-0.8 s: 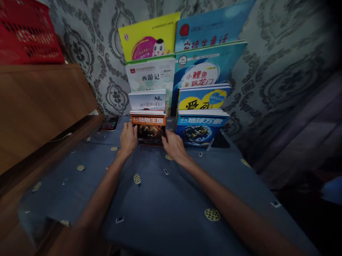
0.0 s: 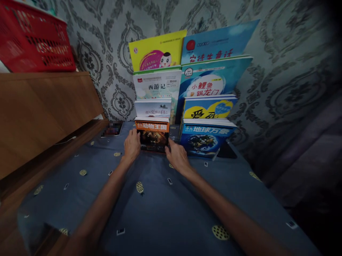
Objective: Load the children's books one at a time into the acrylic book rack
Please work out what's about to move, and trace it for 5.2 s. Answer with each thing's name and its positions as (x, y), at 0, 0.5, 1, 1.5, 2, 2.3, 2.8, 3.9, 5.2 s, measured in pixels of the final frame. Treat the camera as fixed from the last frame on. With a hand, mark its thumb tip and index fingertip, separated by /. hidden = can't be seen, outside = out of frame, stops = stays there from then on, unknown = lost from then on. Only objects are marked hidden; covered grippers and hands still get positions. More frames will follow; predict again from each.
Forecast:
red and black landmarks book: (112, 129) (112, 129) (112, 129) (112, 129) (112, 129) (112, 129) (112, 129) (113, 129) (109, 147)
left hand: (138, 133)/(139, 134) (138, 133)/(139, 134) (138, 134)/(139, 129) (138, 134)/(140, 129) (138, 135)/(139, 130) (137, 135)/(139, 130) (134, 140)/(137, 133) (121, 137)/(120, 134) (112, 138)/(114, 137)
right hand: (167, 147)/(167, 141) (167, 147)/(167, 140) (166, 148)/(168, 140) (166, 148)/(169, 140) (165, 144)/(167, 129) (166, 144)/(166, 128) (171, 154)/(166, 143) (167, 179)/(159, 174) (165, 179)/(158, 174)

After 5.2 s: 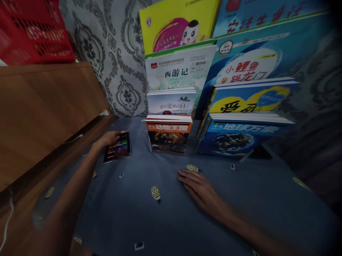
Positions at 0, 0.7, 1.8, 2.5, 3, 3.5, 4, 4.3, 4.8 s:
red and black landmarks book: (118, 146) (131, 162) (191, 204) (216, 212) (276, 231) (263, 223) (262, 228) (262, 227) (250, 222)
left hand: (120, 137)/(122, 135) (128, 151)/(124, 150) (170, 172)/(175, 165) (182, 211)/(186, 187) (228, 222)/(225, 193) (223, 206)/(218, 194) (219, 205)/(215, 189) (220, 204)/(215, 189) (217, 188)/(215, 179)
right hand: (185, 185)/(175, 179) (186, 184)/(175, 178) (197, 184)/(187, 177) (220, 182)/(207, 177) (234, 176)/(225, 176) (211, 188)/(204, 179) (240, 188)/(221, 177) (255, 190)/(237, 178) (248, 189)/(233, 177)

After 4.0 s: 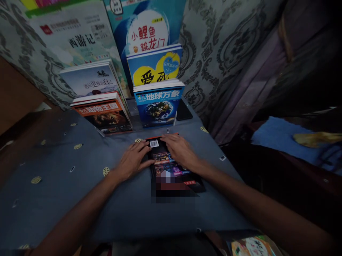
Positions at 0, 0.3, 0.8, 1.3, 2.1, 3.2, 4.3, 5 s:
red and black landmarks book: (174, 164) (172, 164) (167, 164) stops
left hand: (154, 161)/(152, 151) (154, 160)/(152, 151) (153, 149)/(153, 143) (160, 145)/(161, 137) (163, 140)/(173, 135) (165, 146)/(178, 140) (168, 151)/(179, 147) (176, 158)/(181, 153)
right hand: (167, 144)/(157, 140) (176, 141)/(167, 137) (171, 143)/(164, 138) (173, 142)/(166, 137) (180, 136)/(172, 131) (181, 136)/(173, 132) (186, 156)/(177, 150) (192, 171)/(183, 163)

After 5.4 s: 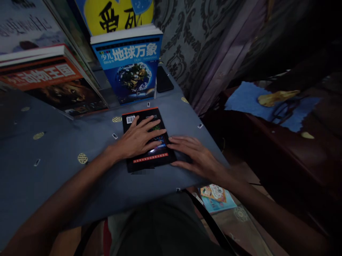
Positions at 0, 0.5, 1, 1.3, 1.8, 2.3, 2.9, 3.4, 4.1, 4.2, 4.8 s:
red and black landmarks book: (148, 139) (144, 135) (143, 134) (144, 136) (144, 135) (143, 134) (139, 137) (139, 138) (146, 134) stops
left hand: (159, 143)/(165, 132) (157, 140)/(165, 136) (159, 152)/(167, 144) (158, 160)/(168, 154) (160, 160)/(170, 152) (153, 166)/(164, 158) (118, 176)/(131, 166) (120, 176)/(130, 167) (125, 120)/(127, 112) stops
right hand: (171, 161)/(165, 147) (167, 156)/(161, 143) (173, 152)/(164, 145) (174, 153)/(165, 150) (175, 151)/(166, 147) (175, 157)/(165, 155) (159, 173)/(148, 170) (154, 169)/(143, 165) (134, 125)/(130, 117) (134, 124)/(129, 117) (141, 119)/(140, 106)

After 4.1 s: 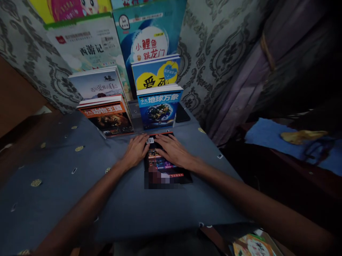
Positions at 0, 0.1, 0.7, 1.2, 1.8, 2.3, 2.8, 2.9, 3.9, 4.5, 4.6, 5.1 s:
red and black landmarks book: (166, 159) (166, 159) (165, 159) (165, 157) (164, 157) (165, 159) (166, 157) (166, 158) (166, 165) (166, 182) (166, 183) (163, 180)
left hand: (148, 143)/(150, 136) (149, 143)/(150, 137) (148, 144)/(150, 137) (148, 144)/(150, 138) (156, 155)/(159, 148) (174, 176)/(177, 164) (153, 148)/(152, 140) (153, 148)/(153, 140) (150, 148)/(148, 138) (153, 152)/(144, 154) (152, 153)/(143, 157) (151, 154)/(146, 154)
right hand: (156, 148)/(152, 141) (156, 148)/(152, 141) (162, 144)/(161, 133) (172, 137)/(165, 132) (172, 137)/(166, 133) (172, 137)/(167, 132) (175, 134)/(168, 130) (174, 135)/(168, 130) (164, 143)/(163, 134) (156, 154)/(153, 142) (155, 156)/(153, 143) (155, 155)/(153, 138)

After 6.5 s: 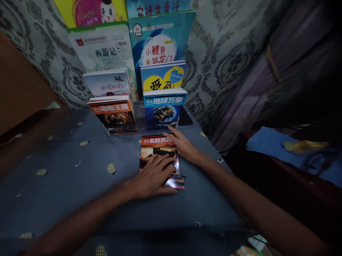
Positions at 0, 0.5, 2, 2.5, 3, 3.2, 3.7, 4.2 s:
left hand: (179, 193)/(178, 173) (148, 146)/(152, 144) (162, 143)/(172, 138) (162, 148)/(174, 146) (169, 166)/(180, 169) (170, 173)/(182, 176) (172, 186)/(187, 188) (147, 147)/(150, 141)
right hand: (170, 143)/(162, 134) (168, 141)/(161, 138) (176, 140)/(167, 128) (177, 142)/(167, 131) (175, 140)/(166, 132) (175, 140)/(166, 132) (172, 140)/(166, 134) (164, 146)/(161, 138)

